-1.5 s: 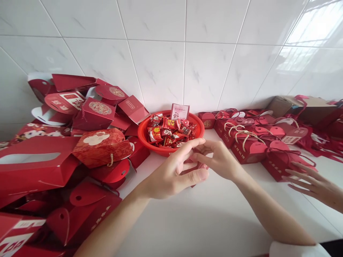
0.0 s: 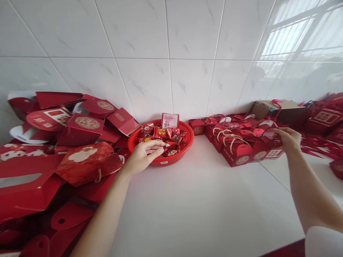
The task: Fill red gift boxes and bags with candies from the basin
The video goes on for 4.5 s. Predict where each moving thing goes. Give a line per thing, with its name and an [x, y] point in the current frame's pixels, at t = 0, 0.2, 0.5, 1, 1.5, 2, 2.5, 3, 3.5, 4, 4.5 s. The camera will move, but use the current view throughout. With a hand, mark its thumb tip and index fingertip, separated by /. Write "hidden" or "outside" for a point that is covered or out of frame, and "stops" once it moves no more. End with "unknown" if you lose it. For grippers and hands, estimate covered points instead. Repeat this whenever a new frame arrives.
small red gift box with printed characters: [123, 121] [123, 121] [123, 121] [123, 121] [120, 121] [148, 168] [171, 177] [172, 181] [171, 189] [172, 185] [172, 185]
left hand: [167, 149]/[166, 146] [166, 150]/[167, 147] [150, 142]/[152, 139] [113, 136]/[120, 132] [96, 136]/[101, 133] [145, 144]/[140, 128] [152, 167]/[160, 165] [149, 178]/[160, 171] [148, 193]/[162, 173] [160, 164]/[165, 156] [163, 141]/[167, 135]
right hand: [270, 123]/[276, 131] [267, 126]/[274, 128] [240, 113]/[240, 113] [140, 146]/[138, 148] [137, 124]/[131, 122] [161, 132]/[152, 134] [168, 156]/[162, 161] [176, 168]/[169, 164] [189, 172]/[183, 168] [180, 145]/[171, 142] [176, 127]/[175, 128]

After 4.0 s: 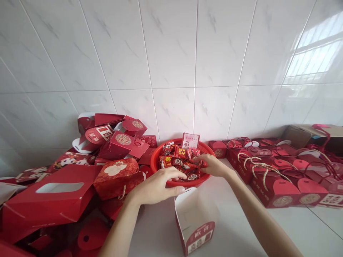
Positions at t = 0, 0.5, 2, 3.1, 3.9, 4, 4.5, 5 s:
handful of wrapped candies: hidden hidden [192, 155] [196, 148] [193, 151] stops
left hand: [184, 190]/[188, 180] [184, 162]/[189, 156] [180, 165]/[187, 166] [184, 158]/[182, 155] [179, 179]/[188, 175] [179, 179]/[186, 174] [186, 156]/[182, 156] [184, 152]/[189, 153]
right hand: [203, 169]/[193, 164] [199, 149]/[198, 150] [192, 157]/[193, 156] [197, 148]/[197, 148] [193, 151]/[193, 150] [193, 151]/[194, 150] [196, 150]/[197, 148] [195, 152]/[197, 149]

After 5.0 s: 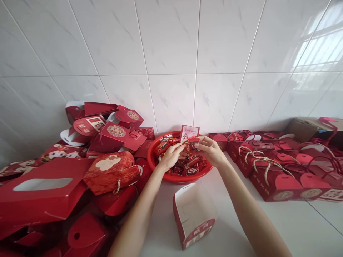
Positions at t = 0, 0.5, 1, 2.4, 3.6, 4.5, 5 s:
handful of wrapped candies: [193, 143] [197, 143] [199, 142] [198, 143] [193, 144] [193, 171] [190, 215]
left hand: [183, 145]/[189, 146] [182, 171]/[188, 158] [192, 171]/[198, 163] [182, 149]/[184, 145] [181, 144]/[184, 138] [181, 140]/[184, 144] [188, 166]/[188, 173]
right hand: [195, 145]/[197, 142] [198, 143]/[200, 142] [199, 142]/[201, 140] [201, 142]/[201, 140] [198, 143]/[197, 139] [197, 172]/[192, 165] [201, 193]/[190, 193]

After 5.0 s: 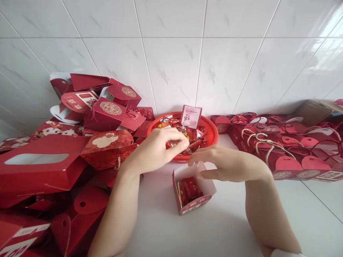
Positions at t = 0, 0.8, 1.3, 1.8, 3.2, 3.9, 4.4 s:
small red gift box with printed characters: [193, 191] [188, 193] [196, 196] [202, 197] [212, 197] [213, 189] [211, 186]
left hand: [189, 144]/[188, 152] [192, 185]/[183, 173] [199, 175]/[192, 174] [198, 182]/[197, 182] [207, 198]/[203, 191] [216, 185]/[209, 179] [202, 189]/[203, 168]
right hand: [201, 171]/[190, 171] [188, 206]/[188, 190] [195, 196]/[204, 188] [204, 191]/[212, 185] [211, 175]/[212, 173] [219, 165]/[216, 171] [207, 191]/[205, 168]

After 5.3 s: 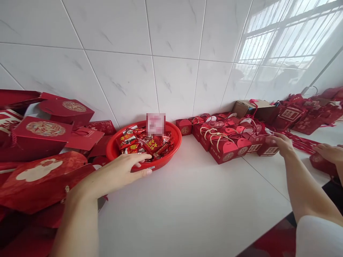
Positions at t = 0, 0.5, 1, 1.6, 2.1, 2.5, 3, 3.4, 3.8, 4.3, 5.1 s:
small red gift box with printed characters: [228, 157] [255, 145] stops
red gift box with gold emblem and cord: [39, 138] [39, 138] [39, 138] [31, 142] [90, 141] [130, 141] [155, 182] [158, 200] [158, 196] [161, 198] [158, 196]
left hand: [152, 169]/[150, 156] [151, 167]/[153, 156] [153, 168]/[159, 159] [147, 227]/[166, 199] [132, 214]/[146, 188] [74, 142]/[87, 134] [133, 172]/[148, 154] unknown

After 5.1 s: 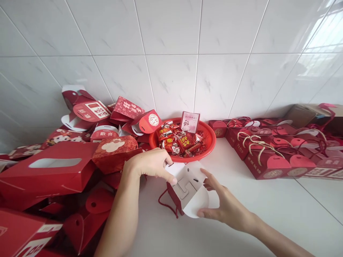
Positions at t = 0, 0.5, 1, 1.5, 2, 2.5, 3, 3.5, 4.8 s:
small box with pink illustrated face: [190, 122] [190, 122] [190, 122] [194, 123] [195, 122] [175, 96] [156, 100] [182, 119] [198, 123]
left hand: [175, 184]/[164, 173] [176, 189]/[177, 169] [181, 125]/[180, 123] [184, 143]/[182, 134] [189, 124]/[188, 121] [168, 84]/[168, 88] [147, 78]/[146, 81] [172, 92]/[170, 96] [189, 131]/[187, 127]
right hand: [198, 213]/[200, 169] [206, 208]/[203, 163] [194, 132]/[194, 131] [196, 129]/[197, 126] [200, 127]/[202, 124] [202, 126]/[203, 124] [201, 127]/[202, 125] [200, 127]/[200, 126] [201, 124]/[199, 125]

